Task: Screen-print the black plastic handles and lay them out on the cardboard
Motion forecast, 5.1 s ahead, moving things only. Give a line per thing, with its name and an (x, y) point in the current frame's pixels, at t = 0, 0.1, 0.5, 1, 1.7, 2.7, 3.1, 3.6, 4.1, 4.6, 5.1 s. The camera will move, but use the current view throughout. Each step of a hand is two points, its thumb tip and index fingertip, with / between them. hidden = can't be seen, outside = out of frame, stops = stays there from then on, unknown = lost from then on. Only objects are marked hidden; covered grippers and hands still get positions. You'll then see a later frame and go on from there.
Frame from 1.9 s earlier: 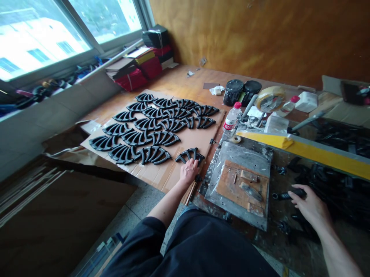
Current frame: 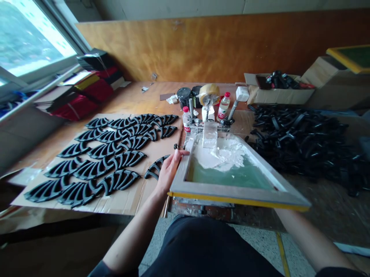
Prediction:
aluminium screen-printing frame: (227, 168) (222, 176) (217, 174) (217, 174) (237, 158) (242, 135) stops
ink-covered squeegee: (210, 135) (210, 135) (206, 155) (204, 176) (210, 123) stops
bunch of black plastic handles: (155, 168) (155, 168) (155, 168) (155, 168) (155, 168) (155, 168) (155, 168) (157, 167) (154, 165) (160, 145) (157, 145)
black plastic handle: (166, 160) (166, 160) (166, 160) (166, 160) (166, 160) (166, 160) (166, 160) (166, 160) (165, 159) (171, 145) (166, 143)
black plastic handle: hidden hidden hidden hidden hidden (146, 184) (147, 182) (145, 180) (141, 176) (147, 147) hidden
black plastic handle: hidden hidden hidden hidden hidden hidden (216, 168) (204, 172) (192, 164) stops
left hand: (180, 153)/(188, 156) (186, 167)/(189, 164) (190, 177)/(188, 168) (190, 177)/(188, 169) (176, 143)/(187, 145) (153, 178)/(156, 187) (160, 179)/(157, 178) (168, 171)/(162, 169) (162, 168)/(162, 170) (163, 153)/(162, 151) (162, 153)/(159, 146)

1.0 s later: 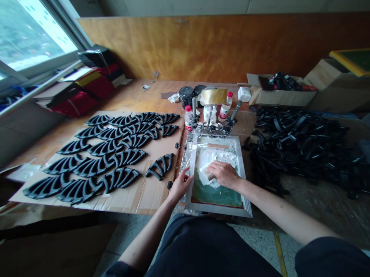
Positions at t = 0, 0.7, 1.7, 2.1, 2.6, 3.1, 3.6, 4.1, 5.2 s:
aluminium screen-printing frame: (217, 174) (238, 158) (244, 136) (244, 136) (244, 136) (244, 136) (244, 136) (244, 136) (218, 174)
ink-covered squeegee: (207, 175) (213, 123) (213, 123) (213, 123) (213, 123) (213, 123) (213, 123) (213, 123) (214, 148)
bunch of black plastic handles: (158, 167) (158, 167) (158, 167) (158, 167) (159, 166) (155, 163) (161, 143) (157, 143) (163, 146)
black plastic handle: (170, 161) (170, 161) (170, 161) (170, 161) (170, 161) (167, 157) (173, 144) (168, 142) hidden
black plastic handle: hidden hidden (147, 182) (148, 181) (146, 178) (142, 174) (148, 145) hidden hidden
black plastic handle: hidden hidden hidden (218, 168) (207, 172) (195, 164) stops
left hand: (192, 176)/(189, 168) (180, 142)/(191, 144) (154, 177)/(157, 186) (162, 177)/(159, 176) (170, 170)/(163, 168) (163, 167)/(163, 169) (165, 152)/(164, 150) (163, 152)/(160, 144) (194, 175)/(189, 166)
right hand: (215, 174)/(211, 176) (252, 137)/(247, 138) (254, 169)/(256, 170) (223, 170)/(222, 167) (188, 172)/(185, 171) (161, 166)/(166, 163) (160, 152)/(165, 149) unknown

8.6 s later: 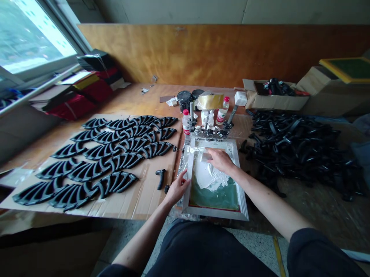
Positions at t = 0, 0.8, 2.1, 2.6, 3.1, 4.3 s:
aluminium screen-printing frame: (214, 177) (216, 178) (248, 145) (244, 144) (219, 179) (215, 177)
ink-covered squeegee: (206, 156) (206, 177) (209, 126) (209, 126) (209, 126) (205, 172)
black plastic handle: hidden hidden (246, 182) (207, 176) hidden hidden
right hand: (207, 161)/(207, 156) (209, 173)/(205, 169) (250, 177)/(242, 176) (209, 177)/(204, 175) (239, 160)/(237, 158) (206, 172)/(206, 170)

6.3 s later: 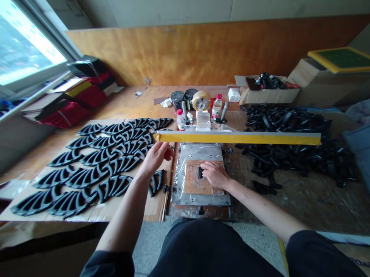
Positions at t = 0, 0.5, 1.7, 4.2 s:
aluminium screen-printing frame: (234, 137) (216, 174) stops
ink-covered squeegee: (203, 122) (203, 122) (200, 163) (200, 123)
black plastic handle: (203, 172) hidden hidden (141, 193)
left hand: (168, 142)/(174, 147) (180, 169)/(183, 165) (186, 177)/(184, 171) (179, 172)/(183, 168)
right hand: (201, 175)/(198, 172) (234, 151)/(232, 148) (202, 165)/(198, 161) unknown

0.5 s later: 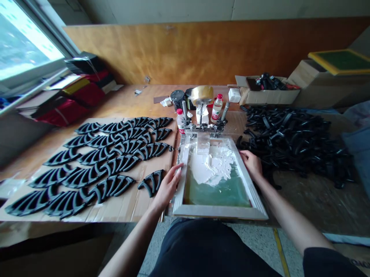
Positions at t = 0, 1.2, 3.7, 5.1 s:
ink-covered squeegee: (203, 144) (200, 163) (201, 123) (201, 123)
left hand: (180, 170)/(183, 165) (186, 177)/(184, 171) (179, 173)/(183, 168) (175, 168)/(182, 166)
right hand: (234, 151)/(233, 148) (202, 166)/(198, 161) unknown

